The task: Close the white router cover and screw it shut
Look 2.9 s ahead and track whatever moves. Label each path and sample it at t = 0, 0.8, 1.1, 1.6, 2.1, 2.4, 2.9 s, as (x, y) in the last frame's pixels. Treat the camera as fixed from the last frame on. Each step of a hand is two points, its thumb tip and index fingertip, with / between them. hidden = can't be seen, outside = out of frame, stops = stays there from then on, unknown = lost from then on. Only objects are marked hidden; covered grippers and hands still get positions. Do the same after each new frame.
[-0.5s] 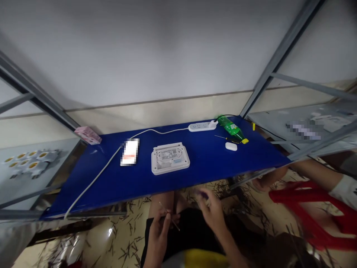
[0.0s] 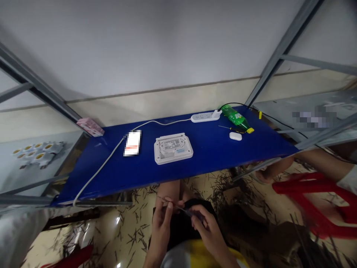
thin metal screwdriver shaft: (173, 205) (175, 224) (171, 231) (183, 243) (198, 240) (198, 243) hidden
translucent dark screwdriver handle: (194, 214) (192, 234) (193, 241) (197, 239) (216, 246) (215, 254) (202, 242)
left hand: (172, 201)/(173, 201) (184, 226)/(185, 225) (175, 229)/(175, 232) (186, 247)/(184, 242) (199, 242)/(198, 239) (206, 249)/(208, 247) (194, 240)/(190, 242)
right hand: (191, 215)/(187, 214) (182, 230)/(181, 228) (184, 242)/(183, 241) (191, 239)/(185, 232) (211, 244)/(203, 238) (210, 251)/(200, 243) (198, 247)/(192, 240)

